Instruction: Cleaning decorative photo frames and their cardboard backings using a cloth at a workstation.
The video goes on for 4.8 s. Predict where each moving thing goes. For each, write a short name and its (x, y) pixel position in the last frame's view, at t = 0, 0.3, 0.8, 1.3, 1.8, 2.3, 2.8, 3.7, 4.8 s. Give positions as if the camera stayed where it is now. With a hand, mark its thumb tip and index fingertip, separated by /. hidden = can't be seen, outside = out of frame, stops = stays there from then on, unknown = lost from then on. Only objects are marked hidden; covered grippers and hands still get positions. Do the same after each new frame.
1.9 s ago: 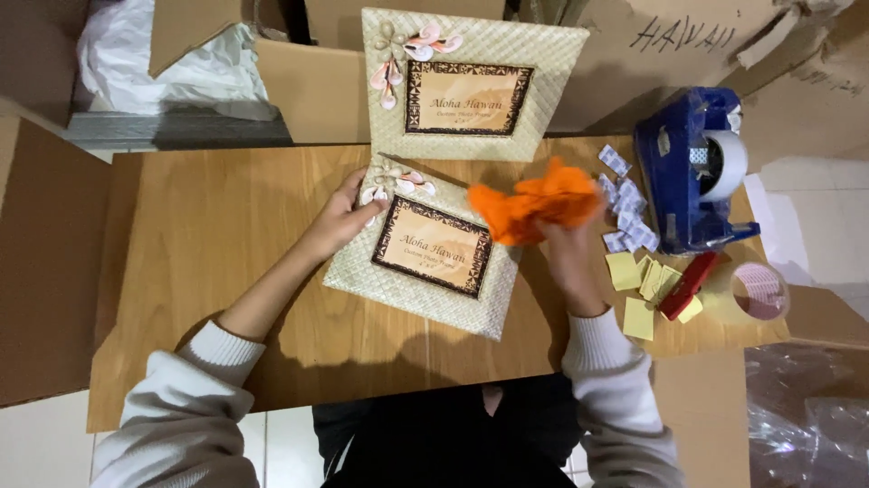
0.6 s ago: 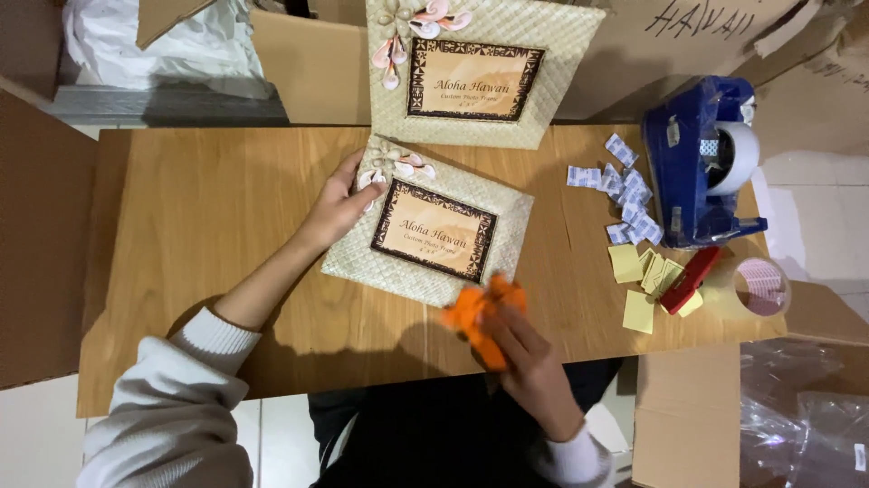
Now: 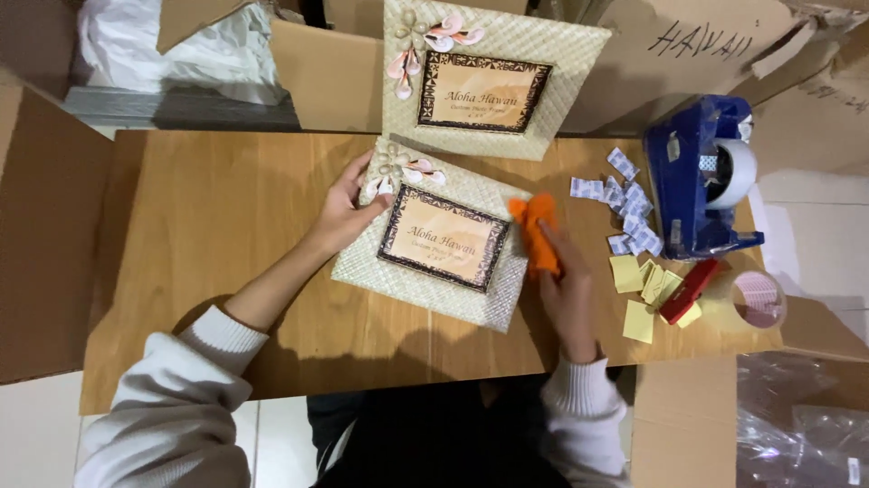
woven photo frame with shell flowers: (440, 239) (443, 251) (441, 241) (442, 226) (465, 233) (528, 236) (509, 239) (505, 233) (508, 227)
orange cloth: (536, 230) (550, 275) (529, 281) (519, 349) (541, 333) (705, 306) (674, 244) (543, 310) (538, 293)
left hand: (393, 201)/(378, 149) (397, 209)/(384, 153) (392, 204)/(377, 148) (384, 189)/(363, 142) (394, 205)/(372, 158) (421, 248)/(417, 220) (435, 272)/(439, 224) (436, 270)/(432, 217) (437, 267)/(431, 216)
right hand: (544, 265)/(539, 222) (555, 291)/(557, 268) (528, 304)/(536, 276) (528, 366)/(511, 334) (568, 322)/(551, 284) (685, 289)/(713, 286) (671, 241)/(681, 226) (525, 310)/(527, 290) (539, 294)/(540, 271)

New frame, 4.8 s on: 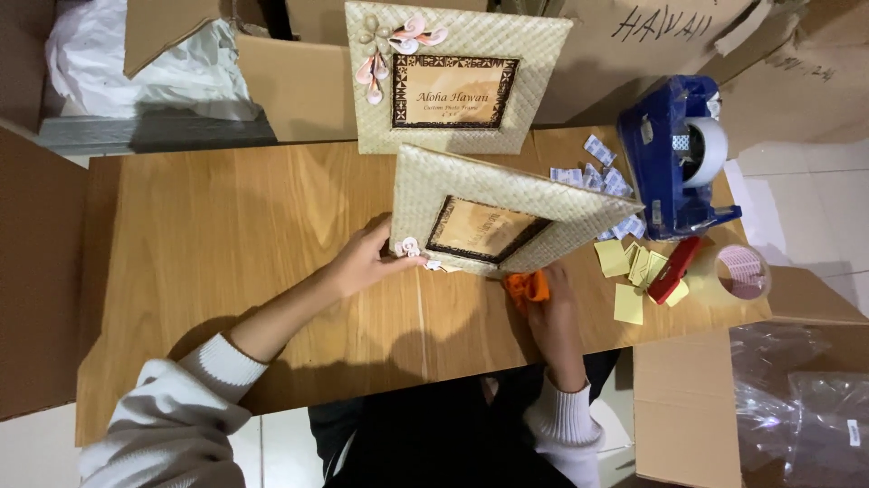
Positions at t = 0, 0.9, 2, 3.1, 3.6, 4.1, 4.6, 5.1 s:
woven photo frame with shell flowers: (492, 224) (489, 229) (487, 233) (484, 215) (480, 214) (497, 292) (588, 333) (509, 240)
orange cloth: (527, 286) (637, 252) (634, 263) (520, 299) (557, 297) (600, 328) (405, 355) (706, 217)
left hand: (425, 270)/(414, 220) (425, 269)/(414, 232) (422, 270)/(409, 240) (419, 264)/(410, 216) (411, 270)/(408, 225) (422, 303)/(407, 274) (416, 310)/(411, 280) (415, 329)/(405, 240)
right hand: (528, 287)/(527, 264) (629, 255)/(653, 221) (645, 253)/(637, 246) (517, 295)/(517, 288) (560, 296)/(553, 304) (587, 305)/(610, 282) (414, 335)/(427, 301) (692, 194)/(711, 190)

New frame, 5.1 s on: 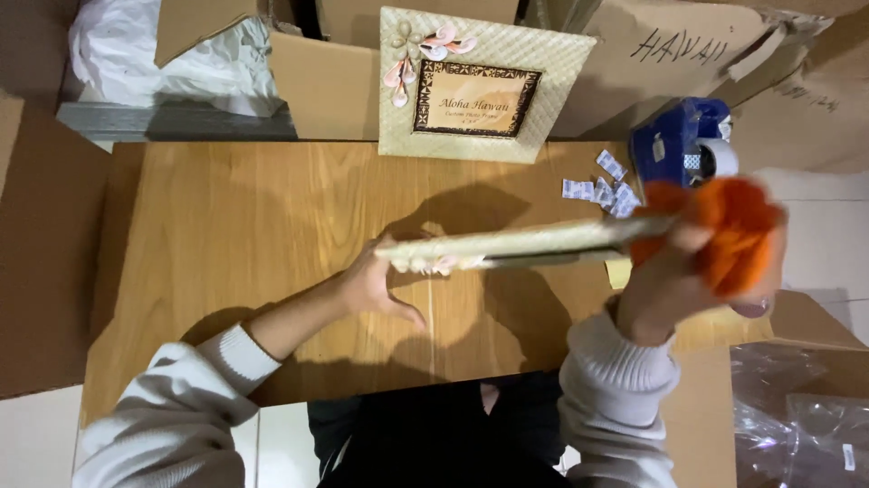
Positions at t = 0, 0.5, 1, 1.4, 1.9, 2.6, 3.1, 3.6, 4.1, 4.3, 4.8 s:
woven photo frame with shell flowers: (523, 247) (509, 227) (506, 233) (544, 233) (505, 233) (549, 244) (453, 225) (466, 204) (482, 221) (458, 230) (538, 190)
orange cloth: (720, 233) (646, 192) (616, 222) (429, 258) (572, 188) (703, 203) (535, 207) (639, 196) (548, 139) (478, 187) (398, 237)
left hand: (422, 331)/(418, 241) (439, 278)/(421, 207) (433, 278)/(424, 250) (437, 275)/(436, 256) (433, 277)/(429, 250) (432, 299)/(429, 222) (432, 280)/(422, 237) (422, 270)/(420, 247) (425, 279)/(412, 273) (425, 277)/(416, 267) (438, 280)/(428, 252)
right hand: (707, 211)/(725, 208) (645, 169)/(644, 179) (611, 198)/(628, 196) (448, 244)/(450, 249) (562, 187)/(583, 190) (715, 180)/(699, 183) (530, 191)/(530, 186) (665, 197)/(651, 173) (534, 134)/(550, 164) (482, 177)/(495, 190) (397, 223)/(417, 226)

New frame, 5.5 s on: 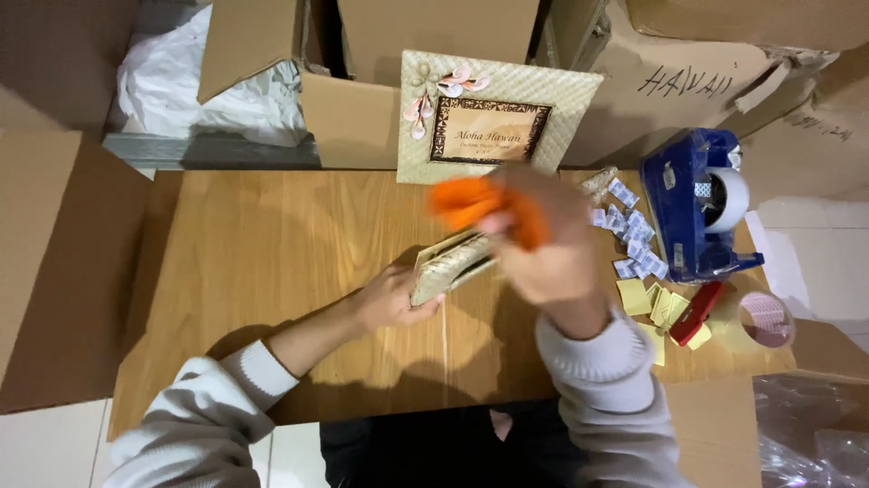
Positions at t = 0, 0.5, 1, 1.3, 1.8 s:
woven photo frame with shell flowers: (475, 249) (503, 243) (513, 240) (511, 233) (491, 232)
orange cloth: (486, 206) (547, 170) (627, 147) (590, 156) (541, 244)
left hand: (442, 298)/(440, 282) (439, 299)/(436, 282) (438, 299)/(435, 262) (445, 288)/(447, 265) (437, 295)/(437, 275)
right hand: (503, 221)/(510, 205) (556, 169)/(566, 188) (667, 117)/(645, 116) (640, 125)/(597, 137) (516, 256)/(512, 226)

